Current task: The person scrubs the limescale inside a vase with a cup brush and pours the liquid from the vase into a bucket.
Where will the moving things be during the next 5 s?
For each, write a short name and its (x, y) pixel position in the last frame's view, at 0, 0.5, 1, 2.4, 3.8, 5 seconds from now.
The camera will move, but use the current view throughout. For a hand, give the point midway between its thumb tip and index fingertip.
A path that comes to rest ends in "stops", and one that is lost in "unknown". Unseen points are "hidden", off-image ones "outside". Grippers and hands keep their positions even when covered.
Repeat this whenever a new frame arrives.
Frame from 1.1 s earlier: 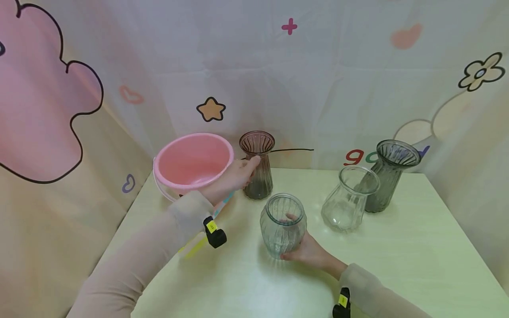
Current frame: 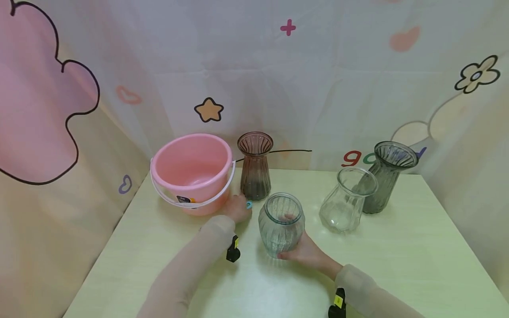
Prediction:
rounded ribbed pale blue glass vase: (281, 226) (281, 225) (281, 226) (251, 146) (225, 111) (279, 187)
left hand: (248, 204) (251, 203) (234, 185) (165, 168) (163, 163) (271, 192)
right hand: (281, 230) (283, 228) (281, 230) (271, 154) (249, 120) (282, 195)

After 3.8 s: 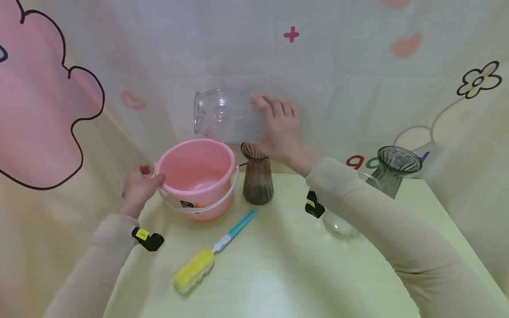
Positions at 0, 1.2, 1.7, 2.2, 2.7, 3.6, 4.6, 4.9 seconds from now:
rounded ribbed pale blue glass vase: (229, 116) (284, 191) (299, 188) (300, 181) (301, 173) stops
left hand: (167, 167) (274, 197) (287, 191) (290, 185) (292, 177) (304, 207) (338, 202) (338, 203)
right hand: (253, 125) (285, 199) (296, 193) (301, 187) (302, 179) (321, 213) (356, 203) (354, 207)

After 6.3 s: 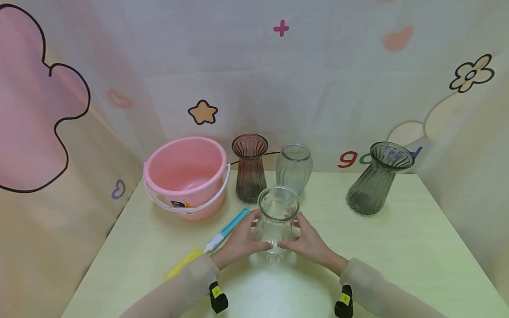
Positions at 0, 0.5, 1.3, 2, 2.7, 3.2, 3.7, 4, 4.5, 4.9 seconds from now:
cup brush with blue handle and yellow sponge: (212, 244) (212, 244) (214, 244) (216, 235) (216, 220) (226, 170) (265, 169) (273, 187) (272, 214) (274, 209)
left hand: (270, 223) (267, 225) (246, 212) (250, 207) (248, 181) (232, 123) (264, 114) (276, 142) (281, 174) (280, 167)

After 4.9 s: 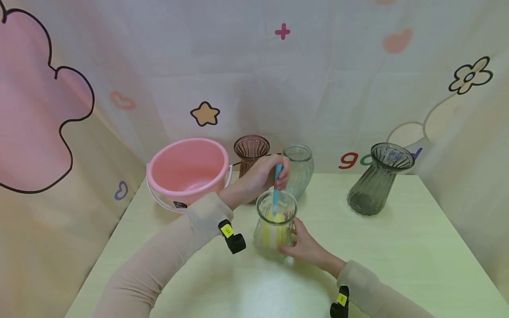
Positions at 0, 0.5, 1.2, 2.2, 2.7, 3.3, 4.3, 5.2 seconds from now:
cup brush with blue handle and yellow sponge: (275, 209) (276, 180) (277, 216) (274, 196) (278, 219) (276, 210) (277, 221) (275, 200)
left hand: (282, 168) (277, 132) (280, 171) (276, 154) (283, 174) (282, 165) (285, 179) (277, 156)

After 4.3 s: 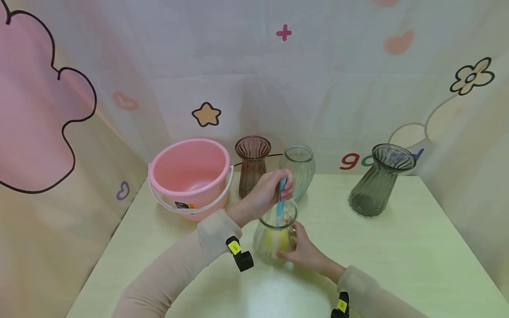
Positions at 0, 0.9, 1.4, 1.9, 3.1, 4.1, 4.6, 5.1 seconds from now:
cup brush with blue handle and yellow sponge: (278, 222) (277, 200) (278, 207) (278, 222) (277, 208) (276, 218) (274, 198) (278, 218)
left hand: (286, 179) (279, 157) (282, 163) (283, 181) (277, 168) (277, 177) (278, 157) (286, 181)

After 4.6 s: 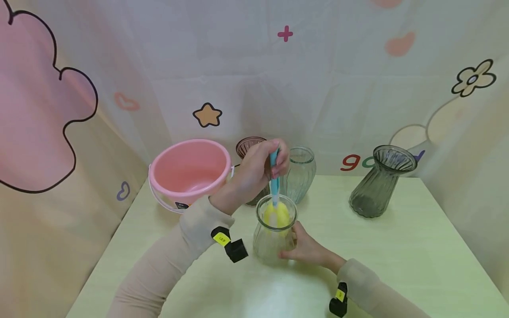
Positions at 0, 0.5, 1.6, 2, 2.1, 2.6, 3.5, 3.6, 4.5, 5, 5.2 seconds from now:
cup brush with blue handle and yellow sponge: (275, 199) (279, 220) (276, 205) (277, 204) (278, 210) (279, 222) (277, 195) (277, 198) (279, 222) (279, 212) (277, 202)
left hand: (279, 158) (287, 182) (281, 164) (284, 164) (285, 171) (286, 181) (281, 152) (280, 155) (283, 182) (281, 171) (281, 157)

